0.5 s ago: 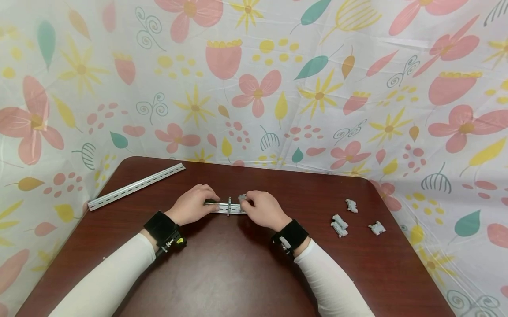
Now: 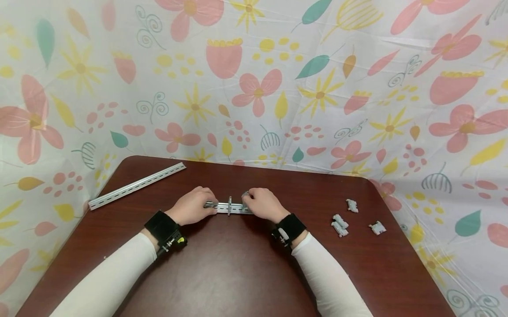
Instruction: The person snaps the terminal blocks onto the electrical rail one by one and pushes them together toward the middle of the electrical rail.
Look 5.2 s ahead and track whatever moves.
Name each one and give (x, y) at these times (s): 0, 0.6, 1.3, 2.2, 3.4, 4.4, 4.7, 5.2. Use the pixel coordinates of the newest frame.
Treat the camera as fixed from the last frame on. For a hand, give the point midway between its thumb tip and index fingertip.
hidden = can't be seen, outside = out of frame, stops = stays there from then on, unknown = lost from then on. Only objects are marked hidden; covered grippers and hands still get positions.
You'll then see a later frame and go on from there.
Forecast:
gray terminal block: (245, 196) (236, 198) (236, 201) (234, 205) (235, 206) stops
right hand: (257, 201) (248, 199) (246, 204) (245, 208) (246, 211) (249, 207) (257, 199) (283, 187)

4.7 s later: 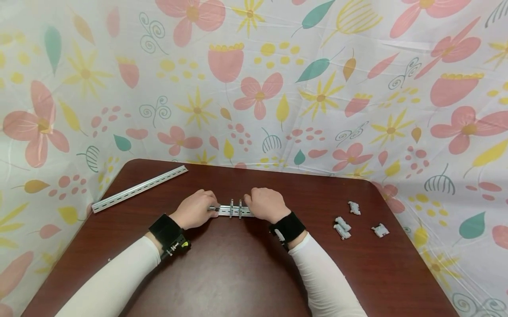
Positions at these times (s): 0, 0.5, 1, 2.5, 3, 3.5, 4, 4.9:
gray terminal block: (355, 209) (355, 209) (355, 209) hidden hidden hidden hidden (328, 190)
right hand: (258, 202) (285, 189) (317, 185) (362, 206) (363, 206) (360, 206) (356, 204) (339, 196)

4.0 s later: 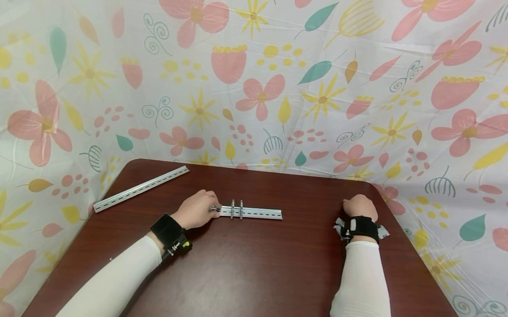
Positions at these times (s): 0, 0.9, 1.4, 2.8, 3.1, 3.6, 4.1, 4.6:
gray terminal block: hidden (329, 191) (317, 186) (293, 178) (288, 180) (278, 182) (270, 184) (263, 188)
right hand: (357, 205) (339, 197) (328, 192) (303, 181) (297, 182) (288, 185) (280, 187) (272, 191)

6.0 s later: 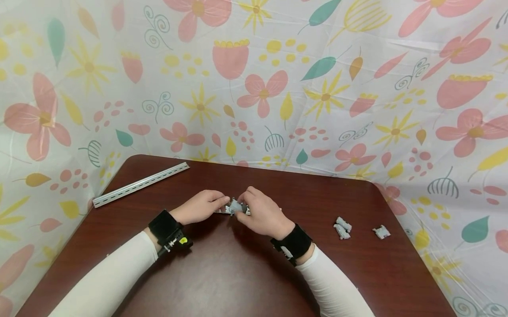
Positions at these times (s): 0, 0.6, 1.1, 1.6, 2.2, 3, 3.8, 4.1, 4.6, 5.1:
gray terminal block: (236, 207) (236, 207) (234, 207) (235, 208) (235, 208) (251, 196) (251, 197) (250, 198) stops
right hand: (245, 209) (244, 210) (244, 213) (245, 218) (246, 216) (262, 203) (260, 205) (260, 205) (260, 207) (259, 209)

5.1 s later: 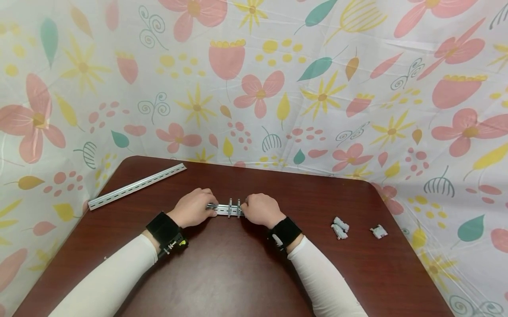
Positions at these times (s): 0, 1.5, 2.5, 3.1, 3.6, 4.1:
gray terminal block: (246, 202) (245, 206) (246, 209) (243, 209) (240, 209) (238, 209)
left hand: (225, 211) (225, 212) (236, 214) stops

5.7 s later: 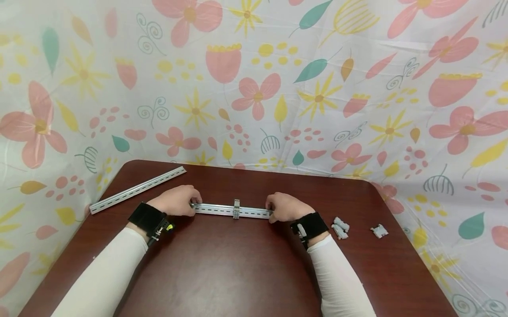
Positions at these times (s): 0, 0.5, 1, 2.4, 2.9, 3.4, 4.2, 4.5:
slotted metal rail: (233, 211) (236, 198) (238, 185) (239, 177) stops
gray terminal block: (235, 209) (238, 195) (239, 182) (239, 174) stops
gray terminal block: (237, 209) (239, 195) (241, 182) (241, 174) stops
gray terminal block: (239, 209) (241, 195) (242, 182) (242, 174) stops
left hand: (205, 209) (211, 195) (214, 183) (206, 170) (169, 174) (141, 189) (128, 202) (127, 204)
right hand: (277, 215) (277, 201) (276, 188) (273, 176) (240, 171) (205, 177) (189, 183) (187, 184)

